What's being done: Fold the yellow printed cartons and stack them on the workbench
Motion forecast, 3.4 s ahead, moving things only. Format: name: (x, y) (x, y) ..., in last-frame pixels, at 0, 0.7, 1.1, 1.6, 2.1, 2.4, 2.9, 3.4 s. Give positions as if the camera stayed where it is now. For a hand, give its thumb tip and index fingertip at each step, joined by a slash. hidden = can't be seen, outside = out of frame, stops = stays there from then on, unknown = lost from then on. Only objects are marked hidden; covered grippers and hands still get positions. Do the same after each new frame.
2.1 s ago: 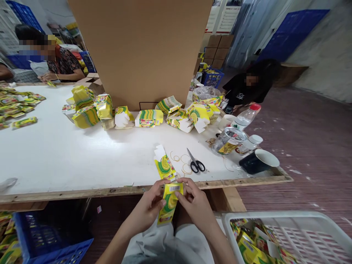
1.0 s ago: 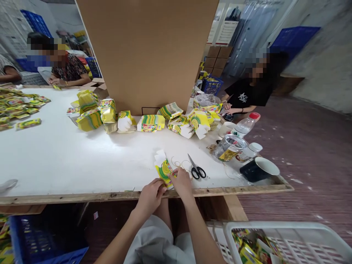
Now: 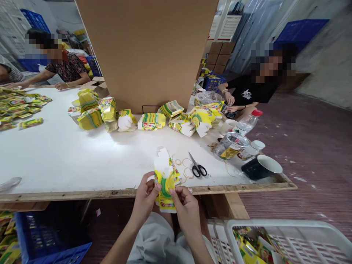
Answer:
yellow printed carton: (166, 191) (171, 210) (170, 206) (226, 238) hidden hidden hidden hidden
yellow printed carton: (169, 166) (169, 166) (169, 166) (169, 166) (166, 168) (169, 163) (160, 186) (166, 188)
left hand: (162, 183)/(158, 174) (168, 202)/(169, 183) (168, 199)/(171, 184) (179, 200)/(181, 186) (169, 189)/(172, 182) (166, 183)/(167, 175) (158, 180)/(166, 176) (163, 184)/(156, 172)
right hand: (169, 189)/(170, 194) (184, 188)/(183, 179) (173, 196)/(173, 183) (216, 209)/(213, 207) (173, 170)/(175, 170) (177, 165)/(178, 164) (168, 187)/(169, 185) (170, 188)/(173, 183)

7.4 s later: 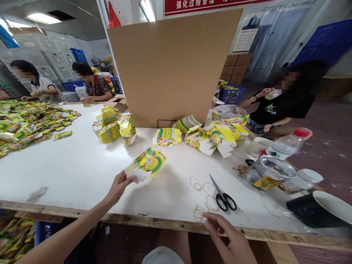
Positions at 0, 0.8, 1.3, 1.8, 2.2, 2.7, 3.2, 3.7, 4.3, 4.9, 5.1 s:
stack of flat yellow cartons: (146, 164) (170, 196) (177, 198) (181, 200) (182, 202) stops
black-handled scissors: (222, 196) (222, 196) (222, 196) (222, 196) (221, 193) (222, 193) (187, 228) (181, 215) (224, 192) (230, 198) (230, 198)
left hand: (136, 174)/(136, 168) (154, 189)/(145, 167) (169, 182)/(170, 174) (169, 183)/(166, 171) (176, 184)/(177, 182) (172, 179)/(174, 185) (173, 178)/(175, 182) (172, 177)/(174, 180) (172, 170)/(171, 174) (168, 160)/(168, 156) (166, 157)/(165, 152)
right hand: (207, 222)/(203, 216) (167, 201)/(172, 174) (179, 188)/(177, 175) (201, 192)/(197, 187) (228, 198)/(231, 200) (222, 196)/(227, 201) (202, 230)/(179, 242) (190, 216)/(173, 222) (222, 196)/(233, 201) (188, 198)/(179, 195) (188, 202)/(180, 197)

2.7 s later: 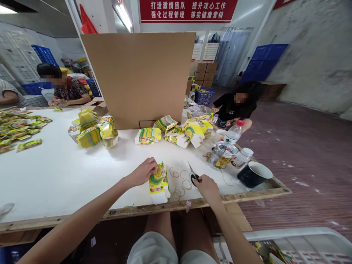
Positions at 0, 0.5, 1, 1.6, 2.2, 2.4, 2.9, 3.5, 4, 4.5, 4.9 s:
black-handled scissors: (194, 175) (163, 202) (159, 193) (194, 173) (198, 177) stops
yellow printed carton: hidden hidden hidden hidden hidden hidden hidden hidden (168, 186) (163, 205) (164, 219)
left hand: (153, 169)/(155, 173) (153, 168)/(155, 171) (152, 168)/(154, 170) (152, 161)/(152, 165) (150, 155)/(149, 152) (148, 153)/(147, 149) (154, 167)/(156, 166) (156, 184)/(161, 178) (158, 201)/(156, 180) (169, 211)/(172, 210) (162, 209)/(171, 216)
right hand: (194, 177)/(197, 180) (173, 198)/(158, 213) (164, 191)/(153, 201) (192, 176)/(200, 178) (165, 181)/(158, 180) (165, 184)/(159, 181) (167, 188)/(162, 190) (178, 206)/(173, 209) (175, 199)/(173, 198) (176, 217)/(168, 195) (176, 218)/(175, 211)

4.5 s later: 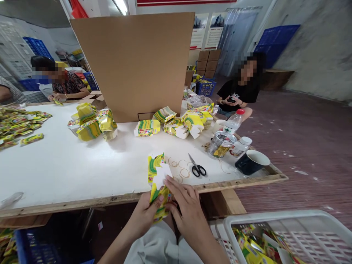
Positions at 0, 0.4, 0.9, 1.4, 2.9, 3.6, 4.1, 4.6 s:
yellow printed carton: (161, 191) (161, 203) (162, 204) (161, 207) (173, 228) (173, 215) (173, 220) (175, 214)
left hand: (166, 195)/(169, 195) (159, 193)/(168, 200) (159, 203)/(167, 203) (156, 204)/(164, 202) (170, 222)/(169, 207) (169, 211)/(169, 192) (172, 214)/(172, 191) (170, 215)/(174, 199)
right hand: (173, 201)/(165, 182) (173, 202)/(172, 196) (172, 202)/(173, 201) (170, 206)/(168, 205) (181, 203)/(180, 212) (180, 206)/(175, 193) (179, 203)/(176, 191) (185, 201)/(182, 198)

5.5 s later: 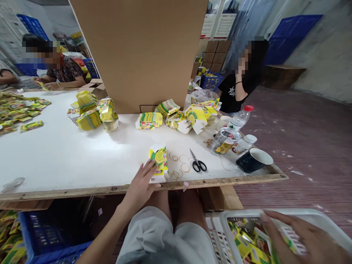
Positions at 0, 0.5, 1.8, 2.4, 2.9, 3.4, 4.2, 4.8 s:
yellow printed carton: hidden (166, 161) (162, 202) (164, 199) (170, 212) (171, 212) (174, 206) (260, 236)
left hand: (158, 181)/(160, 165) (162, 185)/(167, 174) (163, 199)/(168, 198) (166, 188)/(170, 190) (168, 216)/(168, 188) (169, 212)/(171, 187) (170, 208)/(174, 191) (164, 185)/(162, 164)
right hand: (259, 215)/(261, 213) (174, 169)/(174, 169) (174, 204)/(171, 204) (172, 193)/(172, 200) (178, 202)/(172, 195) (185, 193)/(177, 187) (184, 193)/(180, 186) (250, 216)/(250, 212)

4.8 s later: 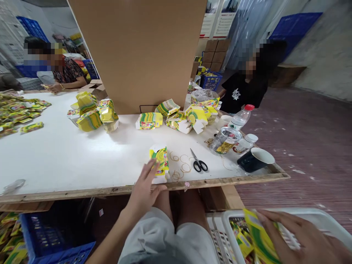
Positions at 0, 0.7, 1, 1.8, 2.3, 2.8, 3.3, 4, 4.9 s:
yellow printed carton: hidden (168, 188) (167, 191) (168, 198) (169, 197) (176, 196) (177, 212) (174, 204) (179, 210)
left hand: (164, 186)/(162, 165) (166, 191)/(167, 175) (170, 195)/(174, 196) (159, 197)/(167, 203) (166, 193)/(175, 192) (170, 197)/(163, 175) (174, 216)/(171, 184) (171, 203)/(172, 182) (177, 206)/(181, 192)
right hand: (252, 216)/(252, 213) (178, 192)/(177, 192) (178, 199)/(173, 178) (178, 201)/(174, 201) (174, 195)/(175, 184) (185, 194)/(188, 182) (185, 194)/(183, 195) (184, 197)/(180, 181) (185, 194)/(182, 191)

